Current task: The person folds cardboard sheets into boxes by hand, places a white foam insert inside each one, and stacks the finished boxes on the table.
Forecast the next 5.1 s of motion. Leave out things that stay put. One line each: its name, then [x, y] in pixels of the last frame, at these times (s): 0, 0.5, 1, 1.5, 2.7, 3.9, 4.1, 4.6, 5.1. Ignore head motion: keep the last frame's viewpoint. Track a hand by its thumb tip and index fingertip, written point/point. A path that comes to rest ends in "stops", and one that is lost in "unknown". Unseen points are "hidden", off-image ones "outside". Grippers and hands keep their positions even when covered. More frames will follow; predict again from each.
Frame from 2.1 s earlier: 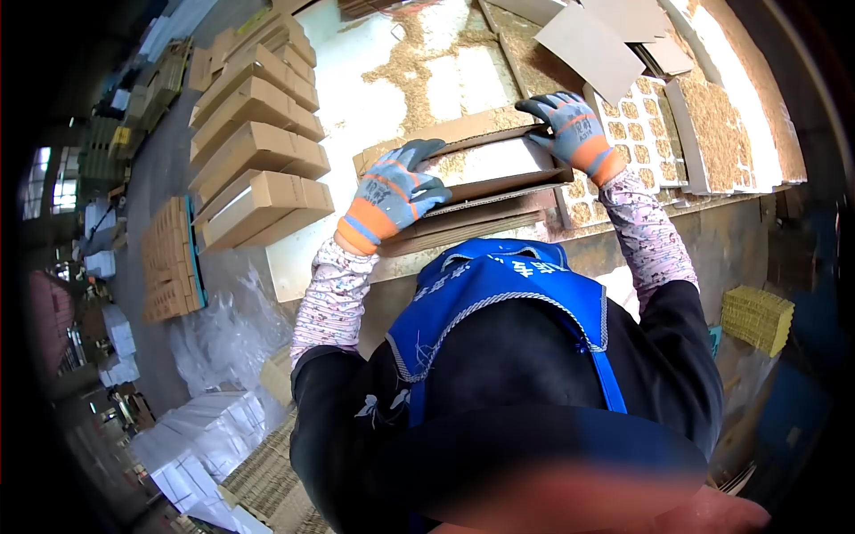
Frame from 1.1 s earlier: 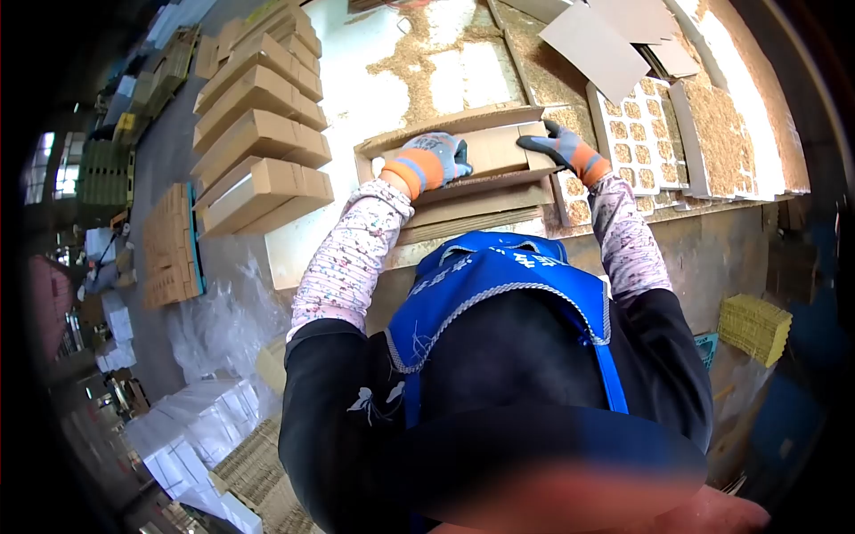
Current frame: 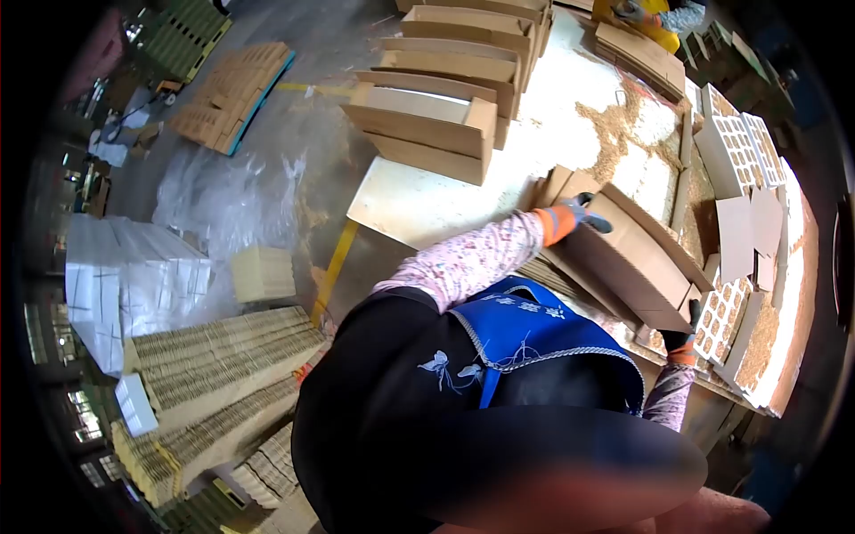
brown cardboard box: [625, 251] [582, 212] [429, 180] stops
brown cardboard box: [577, 278] [577, 278] [577, 278] [577, 278] [616, 237] [603, 240] [608, 238] [594, 198] [581, 222]
white foam tray with husk-filled pockets: [721, 318] [721, 318] [721, 318] [721, 318] [721, 318] [721, 318] [721, 318] [694, 323] [673, 332]
brown cardboard sheet: [639, 247] [624, 229] [426, 174] [425, 174] hidden hidden hidden hidden hidden
left hand: [611, 225]/[594, 200] [392, 188]/[392, 154] [377, 181]/[383, 175] [351, 178]/[362, 181] [605, 214]/[576, 215] [631, 293]/[669, 252] [627, 281]/[663, 255] [630, 233]/[628, 218] [602, 235]/[600, 236]
right hand: [662, 316]/[688, 300] [653, 277]/[631, 246] [480, 192]/[486, 178] [490, 188]/[500, 186] [719, 282]/[710, 262] [692, 297]/[692, 285] [714, 312]/[724, 305] [664, 360]/[675, 358] [681, 365]/[683, 354]

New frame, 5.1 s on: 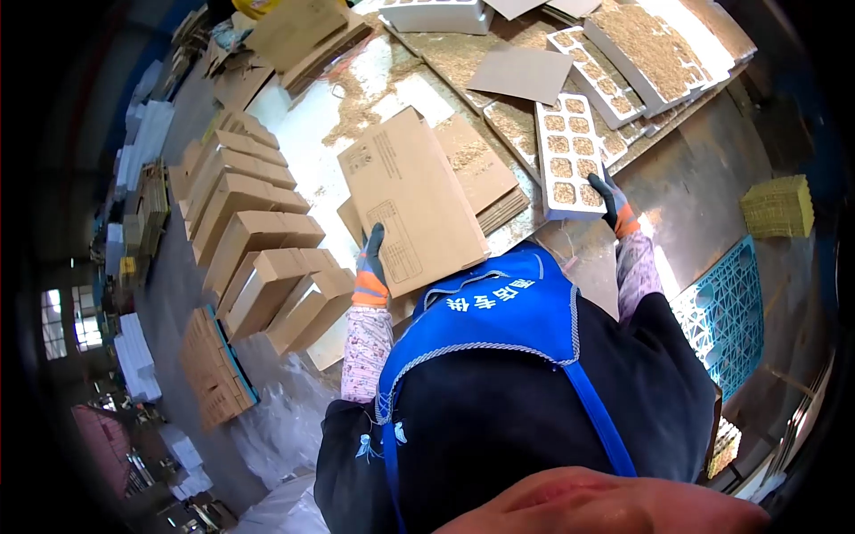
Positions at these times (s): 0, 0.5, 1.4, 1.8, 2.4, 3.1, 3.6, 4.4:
brown cardboard box: [412, 200] [409, 215] [422, 200] [421, 201] [419, 203] [376, 184] [395, 204] [393, 205]
white foam tray with husk-filled pockets: [569, 155] [481, 167] hidden hidden hidden hidden [408, 188] [358, 221]
grey cardboard sheet: [518, 75] [518, 75] [475, 76] [512, 84] [468, 169] [357, 160] [403, 210] [425, 185]
left hand: [377, 230]/[390, 221] [379, 236]/[386, 227] [397, 222]/[393, 214] [395, 224]/[391, 218] [393, 225]/[386, 217] [428, 222]/[431, 201] [373, 229]/[334, 191] [422, 203]/[406, 196]
right hand: [593, 176]/[590, 161] [507, 199]/[514, 170] [502, 81]/[524, 71] [526, 108]/[527, 99] [481, 200]/[481, 169] [439, 186]/[433, 124] [466, 188]/[453, 139] [456, 148]/[452, 136]

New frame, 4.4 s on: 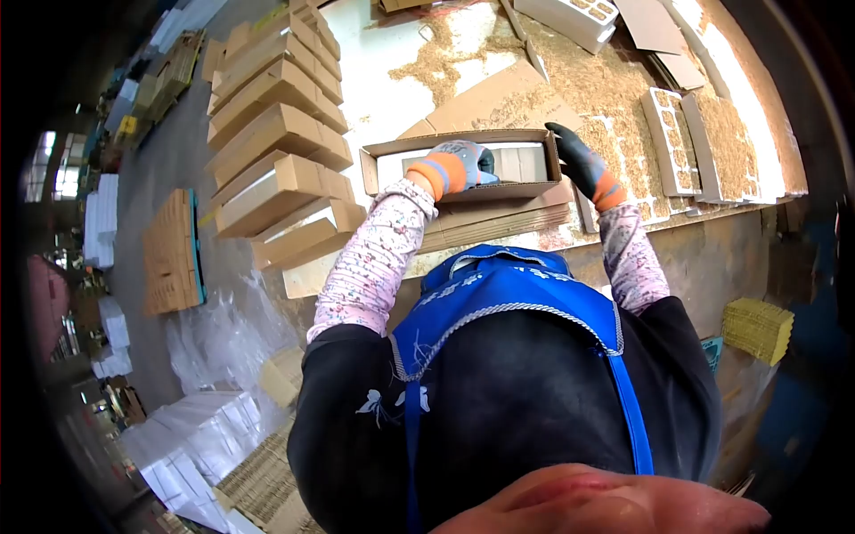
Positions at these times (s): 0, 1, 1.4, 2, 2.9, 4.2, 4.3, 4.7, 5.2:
brown cardboard box: [307, 235] [307, 235] [307, 235] [309, 253] [276, 187] stops
brown cardboard box: [461, 168] [457, 175] [427, 175] [419, 217] [300, 224] [285, 236] stops
brown cardboard box: [497, 107] [497, 107] [497, 107] [497, 107] [497, 107] [485, 138] [484, 130] [489, 140] [483, 161]
white foam tray with husk-filled pockets: [407, 166] [419, 175] [391, 209] [372, 233] [242, 247] [256, 235] [256, 235] hidden hidden
grey cardboard sheet: [508, 166] [437, 184] [438, 175] [410, 222] [271, 241] [260, 244] stops
left hand: [496, 181]/[478, 166] [386, 188]/[376, 163] [289, 264]/[274, 241] [305, 270]/[294, 253] [284, 270]/[262, 257] [454, 217]/[425, 195] [460, 199]/[427, 183] [426, 175]/[399, 178] [418, 196]/[414, 196]
right hand: [550, 147]/[544, 132] [537, 195]/[539, 165] [522, 186]/[490, 172] [495, 198]/[478, 187] [350, 207]/[349, 194] [572, 120]/[581, 107] [570, 127]/[575, 113] [602, 105]/[598, 102] [559, 134]/[569, 86]

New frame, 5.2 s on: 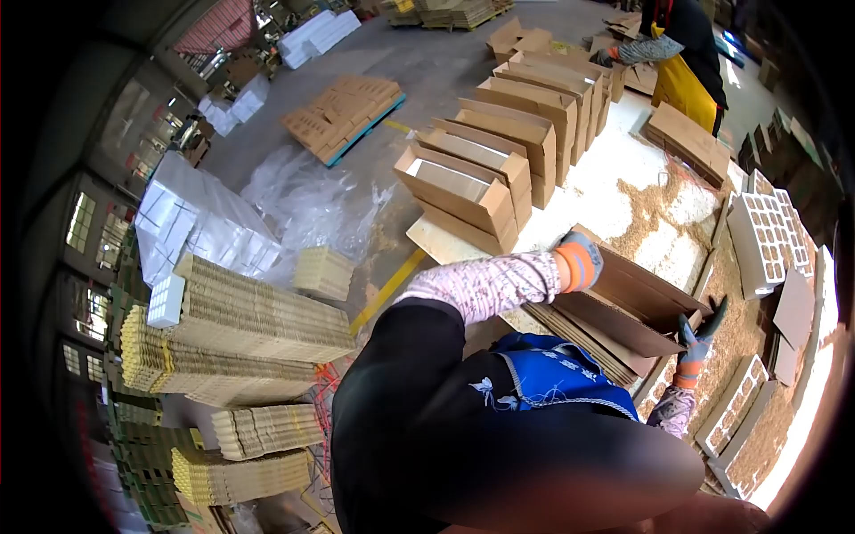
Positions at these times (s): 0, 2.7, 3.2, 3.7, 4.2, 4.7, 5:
white foam tray with husk-filled pockets: [665, 380] [671, 377] [672, 337] [672, 326] [669, 321] [635, 312] [651, 309]
left hand: [582, 269]/[577, 267] [589, 283]/[597, 296] [595, 288]/[601, 298] [596, 289]/[604, 298] [611, 297]/[607, 300] [593, 295]/[592, 299] [602, 294]/[600, 296]
right hand: [687, 318]/[717, 295] [639, 418]/[658, 410] [647, 391]/[665, 389] [664, 378]/[672, 370] [647, 380]/[658, 361] [777, 311]/[793, 315] [773, 332]/[782, 320]

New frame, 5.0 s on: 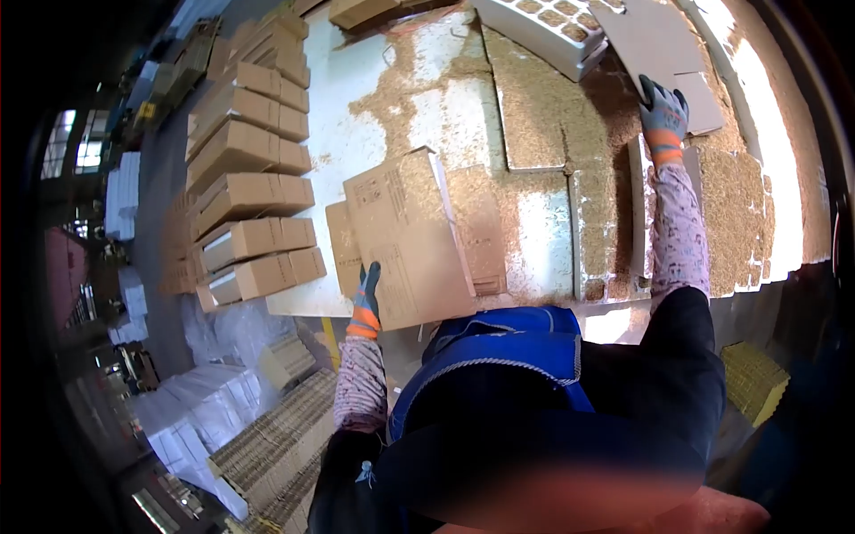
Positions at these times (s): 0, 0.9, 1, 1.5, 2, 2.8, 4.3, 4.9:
brown cardboard box: [409, 240] [410, 240] [410, 240] [404, 239] [406, 237] [367, 252] [390, 239] [373, 246]
white foam tray with husk-filled pockets: [449, 214] hidden hidden hidden hidden [361, 230] [393, 214] [374, 223]
brown cardboard sheet: [648, 51] [521, 189] [524, 192] [478, 209] [457, 218] [369, 253] [397, 234] [376, 245]
grey cardboard sheet: [675, 67] [577, 111] [577, 115] [575, 144] stops
left hand: [373, 267]/[383, 260] [377, 262]/[385, 254] [376, 262]/[384, 253] [373, 263]/[383, 255] [375, 262]/[384, 254] [413, 272]/[439, 274] [363, 241]/[345, 195] [318, 245]/[325, 226]
right hand: [642, 98]/[642, 76] [588, 151]/[591, 137] [585, 156]/[587, 142] [502, 168]/[505, 155] [428, 171]/[443, 148] [434, 294]/[405, 253] [467, 234]/[462, 212] [459, 252]/[450, 235]

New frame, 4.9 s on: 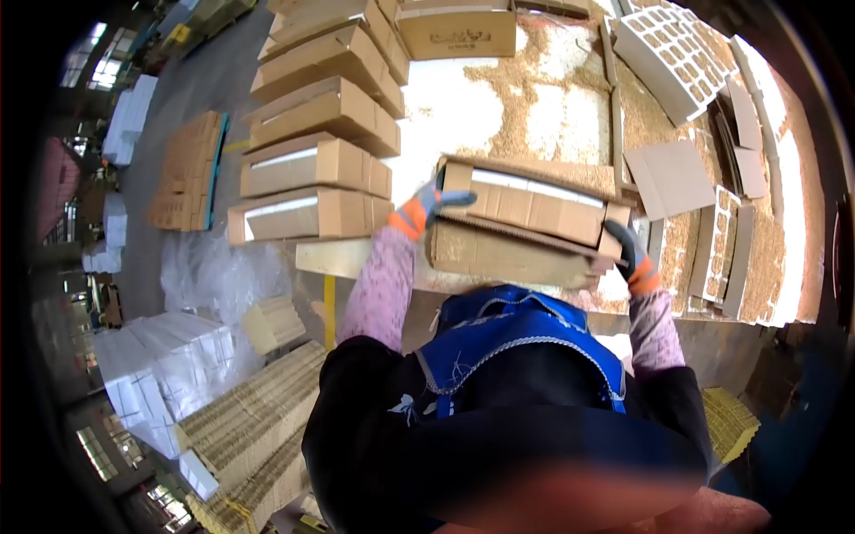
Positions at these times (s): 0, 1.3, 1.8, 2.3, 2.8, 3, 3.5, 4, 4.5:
brown cardboard box: [532, 211] [496, 108] [496, 108] [496, 108] [507, 102] [509, 100] [487, 79] [485, 81] [502, 95]
white foam tray with husk-filled pockets: [534, 188] [495, 94] [495, 94] [495, 94] hidden hidden hidden hidden hidden
brown cardboard sheet: [534, 211] [495, 106] [495, 106] [495, 106] [516, 90] [515, 87] [471, 66] [460, 70] [513, 88]
stack of flattened printed cartons: [510, 254] [510, 254] [527, 214] [537, 223] [522, 209] stops
left hand: [469, 192]/[469, 174] [416, 116]/[420, 116] [464, 260]/[429, 236] [481, 175]/[464, 113] [496, 102]/[494, 73] [497, 96]/[496, 71] [464, 87]/[454, 61] [459, 93]/[446, 64] [500, 106]/[496, 53]
right hand: [605, 239]/[602, 222] [589, 97]/[581, 107] [593, 274]/[614, 247] [612, 204]/[618, 182] [551, 146]/[547, 147] [487, 156]/[475, 149] [547, 118]/[546, 98] [544, 84]/[550, 72] [609, 145]/[610, 136]

